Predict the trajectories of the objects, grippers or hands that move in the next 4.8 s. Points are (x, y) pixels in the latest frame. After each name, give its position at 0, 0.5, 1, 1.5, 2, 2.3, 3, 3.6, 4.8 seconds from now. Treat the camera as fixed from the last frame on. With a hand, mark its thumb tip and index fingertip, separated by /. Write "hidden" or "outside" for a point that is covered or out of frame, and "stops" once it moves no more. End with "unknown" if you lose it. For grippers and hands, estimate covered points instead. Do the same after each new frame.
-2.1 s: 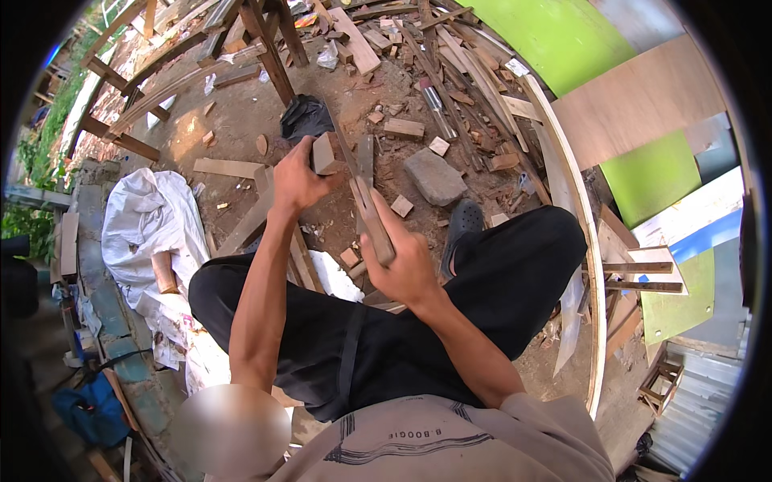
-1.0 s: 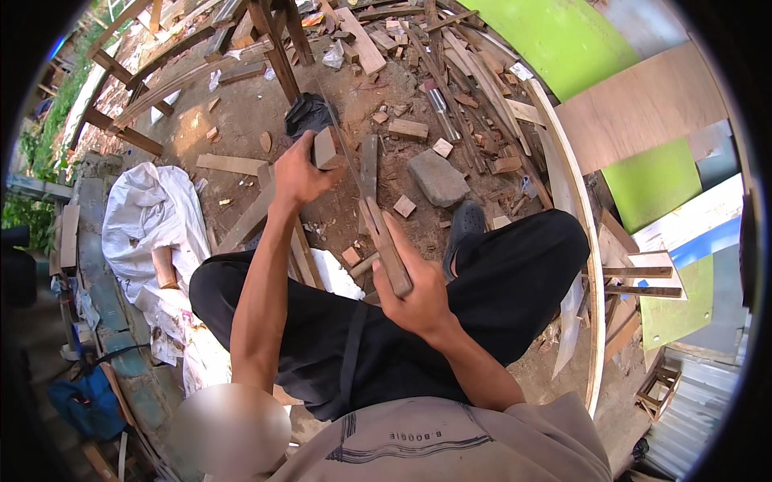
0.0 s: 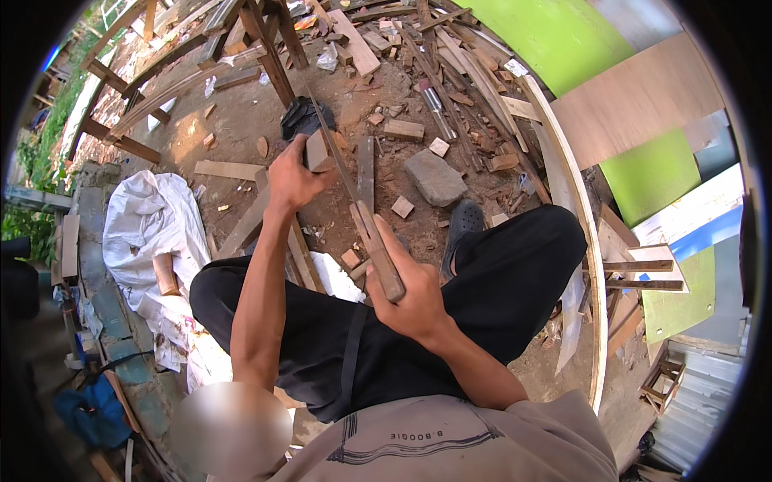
hand saw with wooden handle: (350, 187) (347, 183) (364, 222) (345, 197) (346, 189) (349, 192) (353, 206) (351, 207) (407, 191)
long wooden beam: (256, 214) (254, 216) (257, 221) (255, 221) (254, 222) (248, 226) (246, 233) (247, 234) (266, 225)
left hand: (332, 170)/(311, 141) (333, 174)/(315, 147) (335, 179)/(316, 148) (334, 178)/(316, 147) (333, 186)/(318, 151) (328, 187)/(317, 150) (325, 192)/(322, 154) (330, 194)/(324, 158) (368, 185)/(338, 155)
right hand: (372, 278)/(384, 219) (369, 272)/(381, 210) (379, 299)/(392, 239) (371, 286)/(382, 222) (368, 282)/(379, 219) (368, 283)/(377, 223) (374, 300)/(382, 239) (366, 289)/(380, 226) (423, 238)/(415, 213)

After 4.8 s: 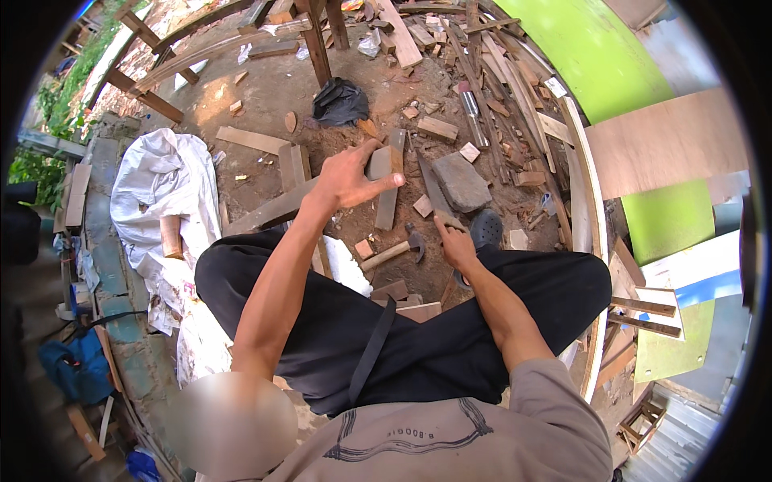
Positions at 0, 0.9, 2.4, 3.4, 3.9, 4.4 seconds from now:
long wooden beam: (289, 205) (283, 204) (277, 209) (333, 218) (325, 208) (348, 190)
left hand: (403, 182)/(374, 145) (390, 147)/(377, 152) (360, 135)/(354, 164) (325, 210)/(307, 212) (319, 203)/(326, 209) (353, 189)/(356, 193)
right hand: (442, 242)/(438, 216) (389, 182)/(396, 188) (385, 209)/(387, 159) (430, 202)/(432, 205) (440, 190)/(437, 187) (459, 223)/(460, 226)

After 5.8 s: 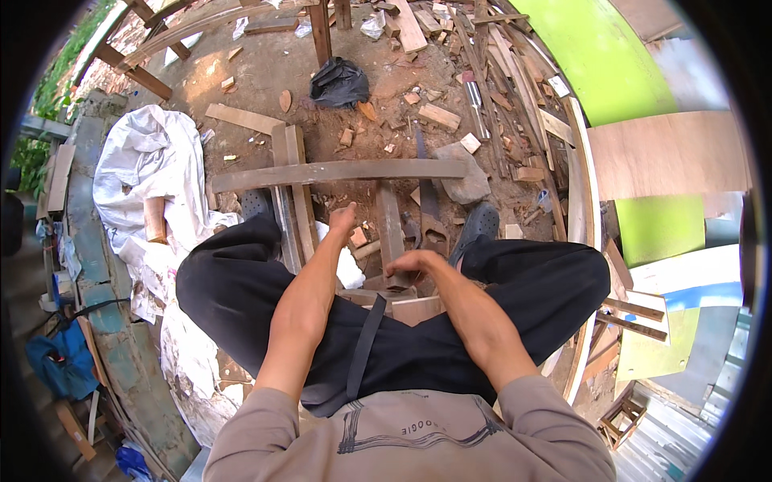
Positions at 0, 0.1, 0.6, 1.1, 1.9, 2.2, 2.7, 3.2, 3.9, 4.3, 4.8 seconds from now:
short wooden beam with white paint: (391, 227) (391, 235) (444, 230) (429, 197) (427, 206) (431, 201) (428, 196) (420, 194) (427, 201) (415, 201) (402, 168)
left hand: (354, 202)/(351, 208) (351, 204)/(350, 211) (387, 199)/(382, 211) (367, 180)/(344, 196) (372, 198)/(356, 228) (364, 191)/(358, 221) (368, 190)/(360, 210) (378, 208)/(375, 229) (368, 202)/(364, 224) (371, 208)/(354, 211) (356, 180)/(334, 180)
right hand: (388, 274)/(396, 274) (402, 278)/(412, 276) (499, 223)/(499, 242) (502, 151)/(473, 195) (474, 189)/(457, 206) (486, 180)/(468, 209) (488, 173)/(463, 192) (449, 212)/(458, 179) (486, 168)/(489, 181) (474, 185)/(478, 205) (452, 172)/(464, 182)

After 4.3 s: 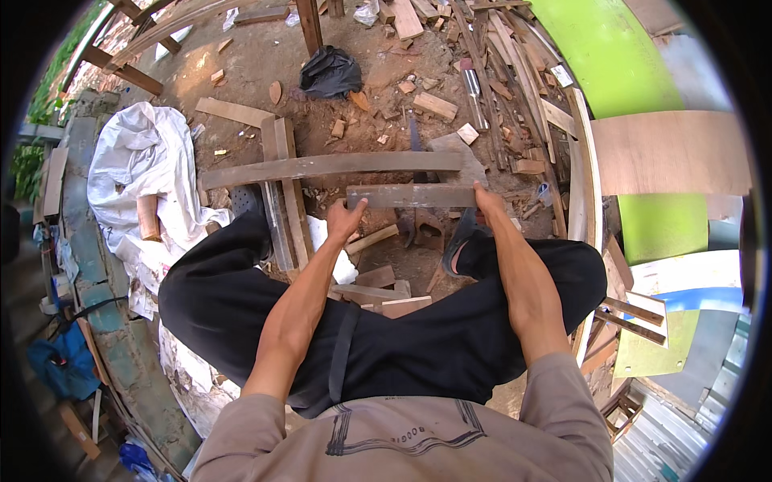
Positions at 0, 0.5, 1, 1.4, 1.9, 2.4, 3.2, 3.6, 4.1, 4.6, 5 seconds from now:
short wooden beam with white paint: (411, 195) (398, 162) (394, 160) (396, 160) (396, 159) (395, 160) (408, 158) (406, 158) (406, 159) (417, 159) (423, 158)
left hand: (366, 201)/(350, 203) (351, 172)/(329, 172) (351, 172)/(328, 173) (349, 172)/(329, 172) (351, 171)/(339, 172) (351, 173)/(337, 179) (350, 169)/(354, 156) (349, 181)/(355, 159) (349, 178)/(353, 141) (355, 183)/(362, 153) (356, 176)/(360, 155)
right hand: (475, 178)/(479, 198) (453, 164)/(466, 174) (454, 163)/(458, 167) (454, 166)/(456, 169) (454, 167)/(455, 168) (454, 166)/(456, 167) (458, 162)/(473, 156) (450, 129)/(452, 125) (499, 198)/(504, 194) (496, 223)/(495, 216) (488, 222)/(489, 214)

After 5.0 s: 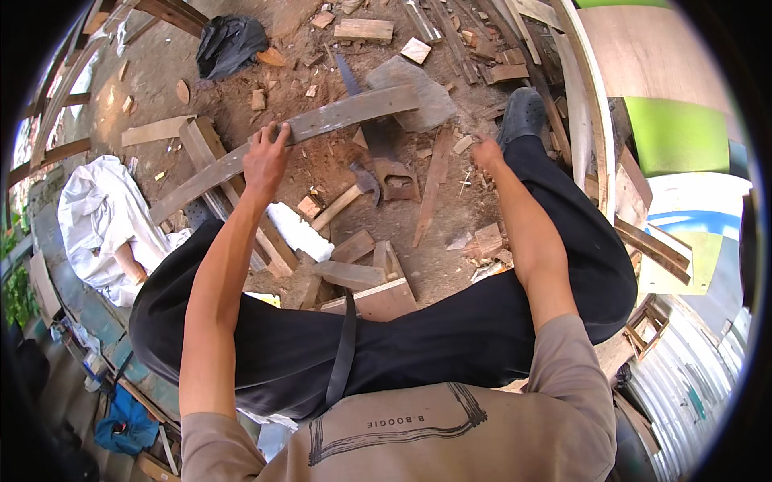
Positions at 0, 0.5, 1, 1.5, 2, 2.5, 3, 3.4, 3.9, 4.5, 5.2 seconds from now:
hand saw with wooden handle: (378, 133) (378, 133) (378, 133) (381, 130) (413, 151) (447, 165) (361, 160) (353, 157) (345, 165) stops
short wooden beam with white paint: (352, 110) (353, 110) (353, 109) (347, 111) (345, 114) (346, 113) (312, 127) stops
left hand: (291, 150)/(286, 125) (289, 150)/(285, 126) (291, 150)/(286, 125) (294, 153)/(287, 124) (292, 156)/(292, 119) (295, 147)/(296, 112) (243, 163)/(224, 147) (257, 154)/(235, 138) (262, 146)/(255, 135) (266, 149)/(264, 141) (265, 148)/(263, 141)
right hand: (471, 146)/(470, 135) (436, 187)/(459, 173) (410, 195)/(418, 178) (417, 169)/(424, 165) (469, 186)/(480, 179) (532, 162)/(539, 154) (424, 157)/(419, 145) (389, 134)/(393, 125) (347, 78)/(346, 74) (342, 71)/(346, 65) (353, 60)/(362, 51)

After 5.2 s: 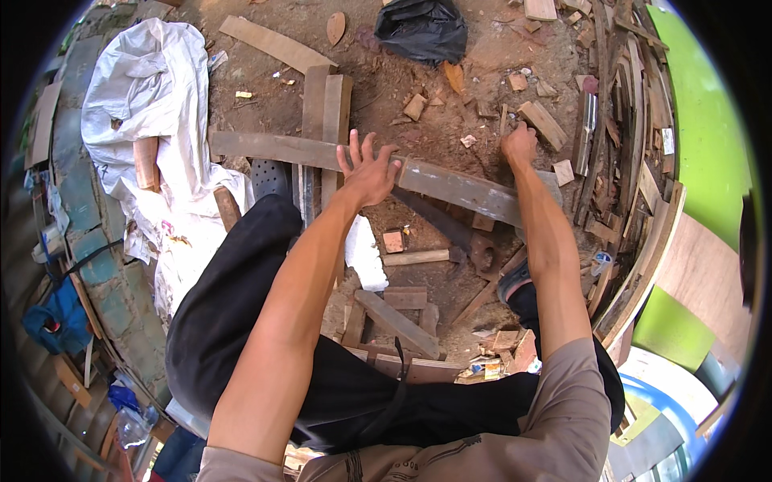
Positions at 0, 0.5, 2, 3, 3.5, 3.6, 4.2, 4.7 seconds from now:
short wooden beam with white paint: (461, 190) (461, 190) (484, 191) (484, 193) (489, 187) stops
left hand: (397, 163)/(393, 149) (397, 163)/(392, 148) (406, 178)/(421, 152) (404, 183)/(421, 152) (404, 179)/(421, 146) stops
right hand: (507, 131)/(517, 128) (512, 135)/(517, 134) (537, 225)/(540, 188) (530, 226)/(538, 190) (542, 196)/(550, 196) (542, 198)/(554, 195) (542, 196)/(547, 196) (550, 200)/(567, 205)

